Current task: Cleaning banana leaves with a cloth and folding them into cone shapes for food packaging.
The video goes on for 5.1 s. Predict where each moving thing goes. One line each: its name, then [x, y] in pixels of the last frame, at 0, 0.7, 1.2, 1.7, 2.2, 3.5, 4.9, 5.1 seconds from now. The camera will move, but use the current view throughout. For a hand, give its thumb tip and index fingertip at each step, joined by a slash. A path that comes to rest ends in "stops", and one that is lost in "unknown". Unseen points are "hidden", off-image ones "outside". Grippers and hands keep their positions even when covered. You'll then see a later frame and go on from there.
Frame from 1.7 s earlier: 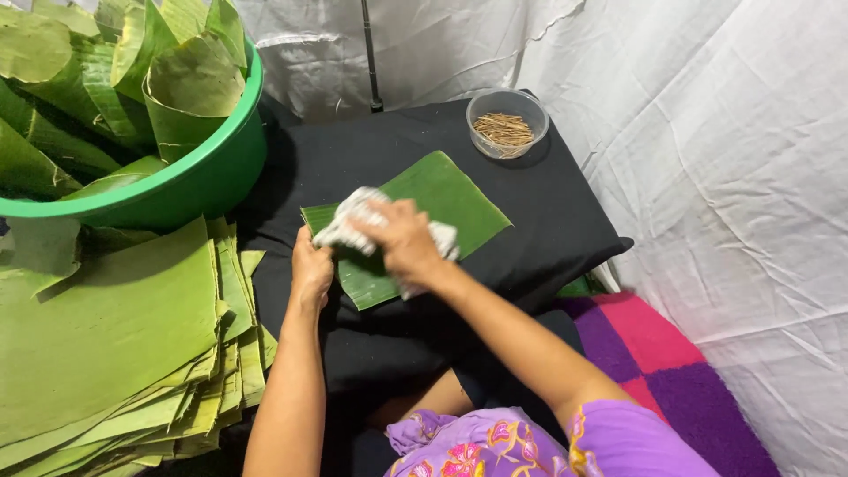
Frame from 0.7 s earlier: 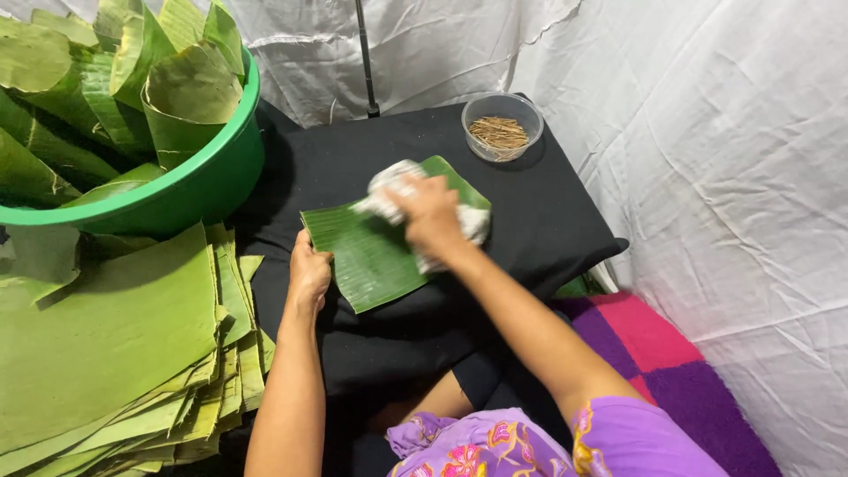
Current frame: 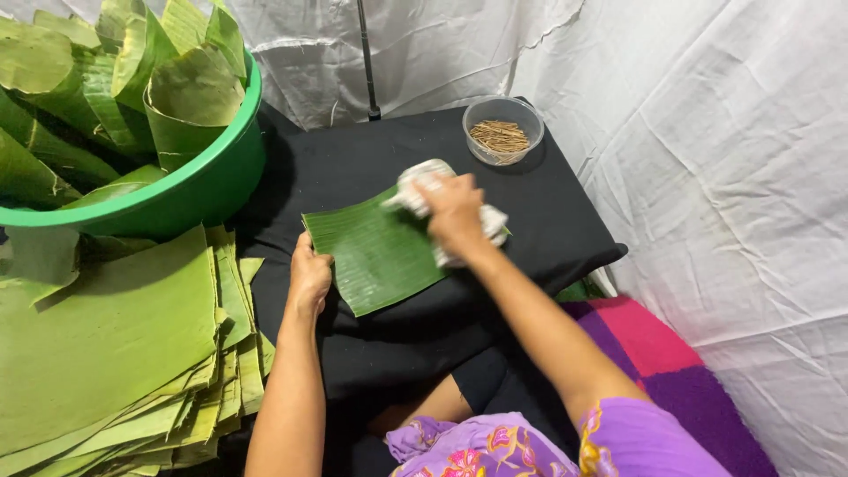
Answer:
white checkered cloth: [443, 208] [484, 210] [413, 223] [380, 244] [473, 202] [390, 270] [546, 207] [546, 207]
banana leaf sheet: [401, 238] [400, 240] [404, 236] [406, 236] [396, 239] [404, 229] [435, 239] [436, 237]
left hand: [331, 263]/[326, 234] [329, 264]/[325, 233] [331, 263]/[327, 232] [332, 261]/[327, 231] [326, 266]/[325, 233] [329, 261]/[323, 230] [360, 274]/[390, 282] [362, 291]/[389, 270]
right hand: [437, 213]/[413, 190] [483, 209]/[463, 189] [417, 225]/[383, 209] [386, 242]/[350, 228] [475, 204]/[453, 188] [382, 279]/[359, 277] [491, 201]/[489, 187] [491, 215]/[483, 191]

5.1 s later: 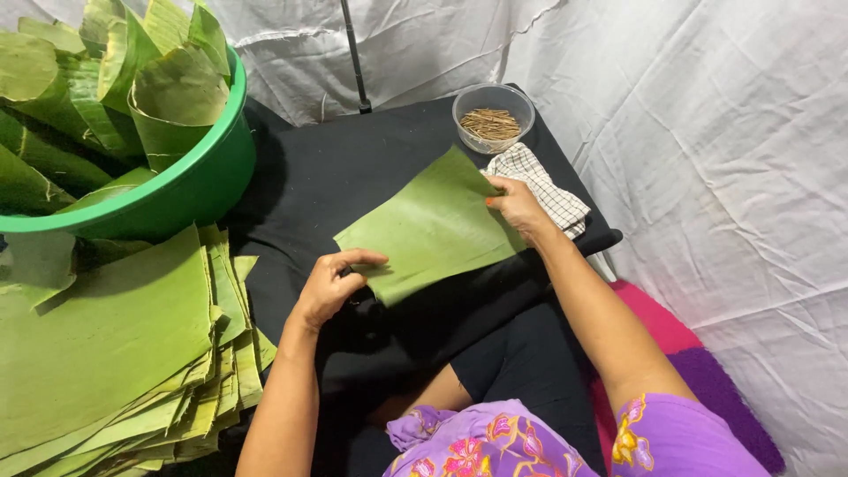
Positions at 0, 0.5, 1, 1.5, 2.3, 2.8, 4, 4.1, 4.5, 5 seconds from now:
banana leaf sheet: [431, 229] [403, 244] [397, 235] [389, 244] [392, 252] [392, 252] [384, 259] [380, 256] [393, 253] [407, 259]
left hand: [357, 285]/[384, 263] [363, 242]/[327, 190] [322, 229]/[325, 221] [323, 233]/[331, 217] [324, 229]/[324, 227] [339, 237]/[336, 222] [331, 231]/[329, 221] [327, 230]/[325, 219] [332, 230]/[328, 215] [345, 243]/[345, 228]
right hand: [485, 206]/[476, 182] [452, 188]/[425, 185] [431, 158]/[408, 136] [434, 144]/[421, 181] [411, 226]/[409, 216] [419, 211]/[411, 208] [433, 239]/[432, 243] [445, 229]/[464, 206] [425, 225]/[426, 209] [414, 216]/[416, 204]

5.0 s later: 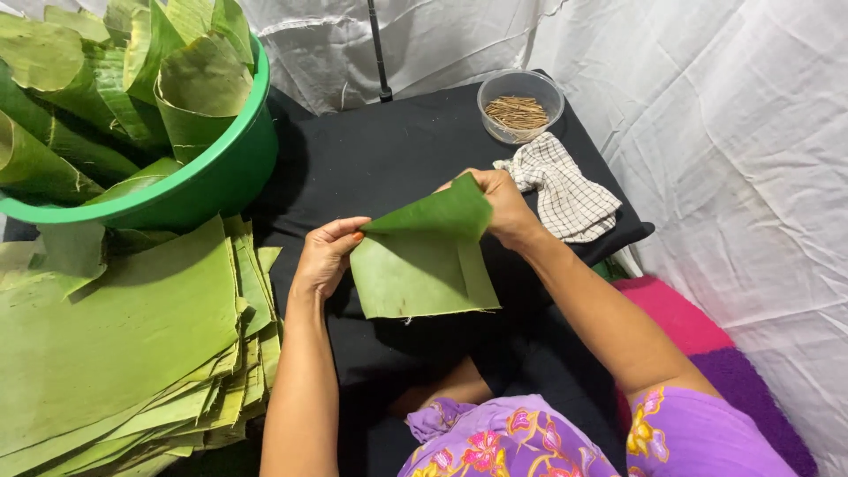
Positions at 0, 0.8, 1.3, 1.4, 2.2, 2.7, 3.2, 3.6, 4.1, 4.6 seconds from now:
banana leaf sheet: [427, 252] [427, 244] [429, 242] [427, 237] [413, 245] [381, 181] [366, 173] [382, 179] [411, 134] [438, 107]
left hand: [363, 234]/[364, 220] [354, 225]/[363, 218] [351, 226]/[348, 212] [352, 225]/[349, 211] [405, 288]/[408, 246] [412, 267]/[388, 208] [358, 214]/[379, 216] [376, 208]/[377, 216] [413, 173]/[377, 149] [437, 145]/[424, 114]
right hand: [435, 208]/[438, 195] [444, 216]/[426, 202] [458, 234]/[434, 178] [460, 229]/[433, 201] [394, 195]/[385, 215] [402, 171]/[398, 156] [403, 181]/[399, 154] [379, 217]/[378, 201] [419, 168]/[419, 159] [451, 146]/[453, 132]

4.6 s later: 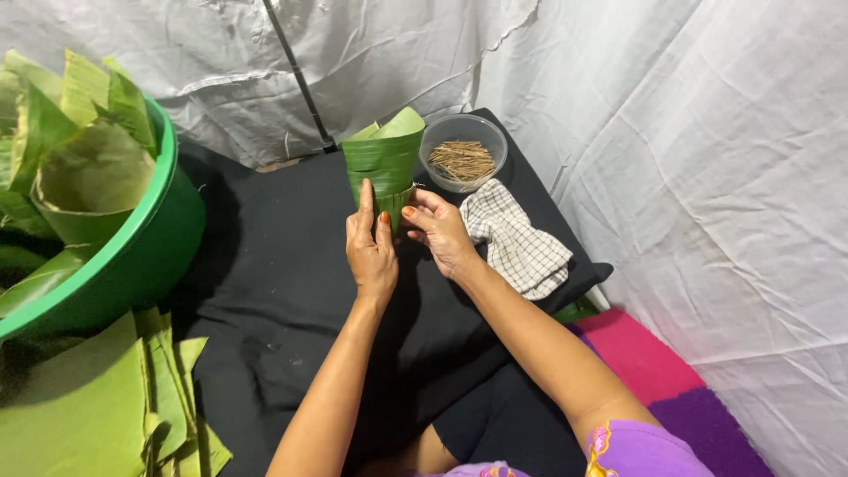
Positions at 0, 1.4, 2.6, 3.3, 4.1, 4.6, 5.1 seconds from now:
banana leaf sheet: [384, 170] [381, 175] [380, 175] [386, 175] [396, 175] [403, 176] [397, 179]
small wooden pin: hidden hidden [409, 194] [400, 219] stops
left hand: [385, 212]/[367, 181] [378, 212]/[361, 188] [380, 213]/[363, 188] [384, 214]/[369, 184] [380, 212]/[377, 185] [389, 215]/[384, 188] [388, 214]/[388, 207]
right hand: [402, 208]/[405, 190] [447, 166]/[452, 168] [418, 202]/[413, 194] [406, 228]/[404, 226] [409, 222]/[405, 218] [405, 217]/[407, 219] [405, 216]/[406, 220]

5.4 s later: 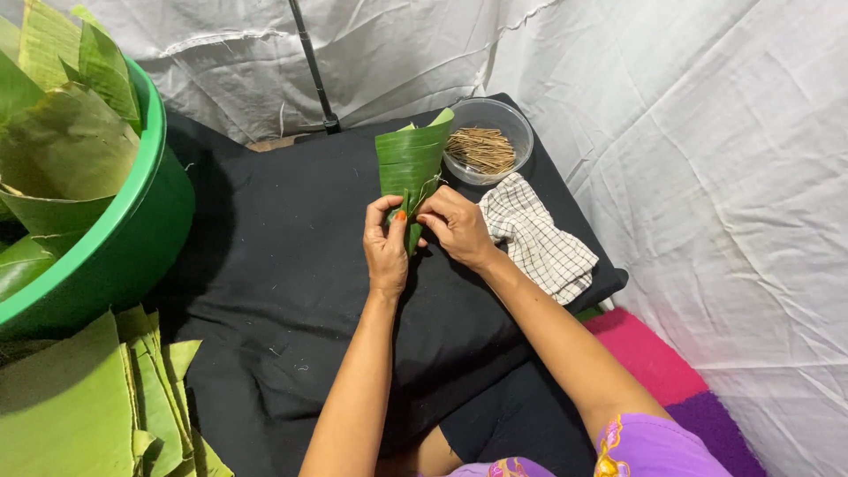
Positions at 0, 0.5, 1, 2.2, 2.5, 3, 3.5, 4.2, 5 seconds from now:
banana leaf sheet: [411, 171] [415, 168] [413, 167] [440, 179] [453, 178] [427, 245] [368, 268] [365, 279] [366, 316]
left hand: [401, 210]/[400, 199] [402, 210]/[405, 200] [403, 211]/[408, 201] [425, 221]/[401, 186] [441, 237]/[413, 182] [405, 325]/[373, 250] [342, 371]/[315, 304] [266, 353]/[261, 295] [266, 343]/[268, 308]
right hand: [418, 213]/[418, 215] [418, 213]/[418, 215] [414, 213]/[414, 213] [456, 171]/[461, 158] [489, 154]/[461, 147] [507, 195]/[464, 189] [407, 259]/[394, 224] [407, 291]/[380, 278] [419, 332]/[400, 284]

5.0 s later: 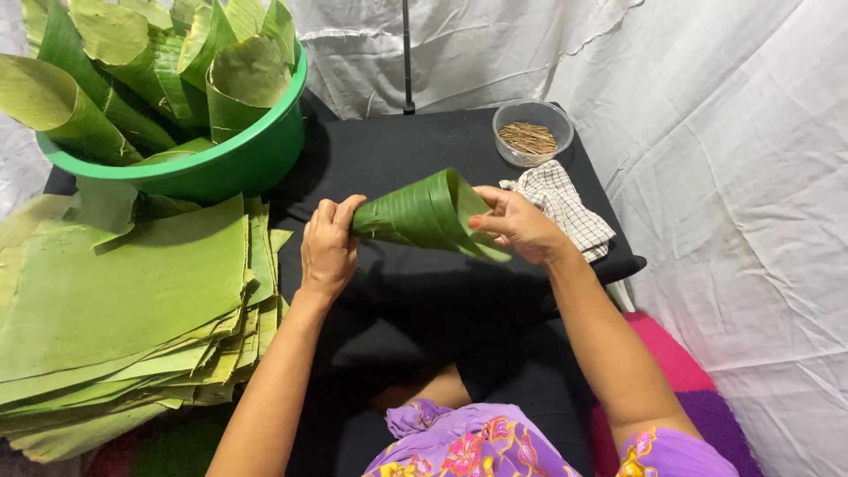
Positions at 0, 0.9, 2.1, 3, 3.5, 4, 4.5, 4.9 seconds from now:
banana leaf sheet: [429, 215] [443, 199] [440, 182] [441, 207] [403, 208] [339, 213] [289, 192] [239, 100]
left hand: [354, 230]/[364, 198] [407, 274]/[403, 225] [420, 250]/[414, 228] [378, 256]/[375, 223] [324, 244]/[317, 215] [243, 234]/[228, 220] [179, 229]/[166, 215] [143, 146]/[140, 131]
right hand: [467, 223]/[457, 193] [483, 189]/[480, 165] [473, 181]/[470, 153] [490, 187]/[451, 185] [464, 189]/[441, 179] [400, 206]/[390, 178] [363, 199]/[356, 160] [306, 103]/[300, 61]

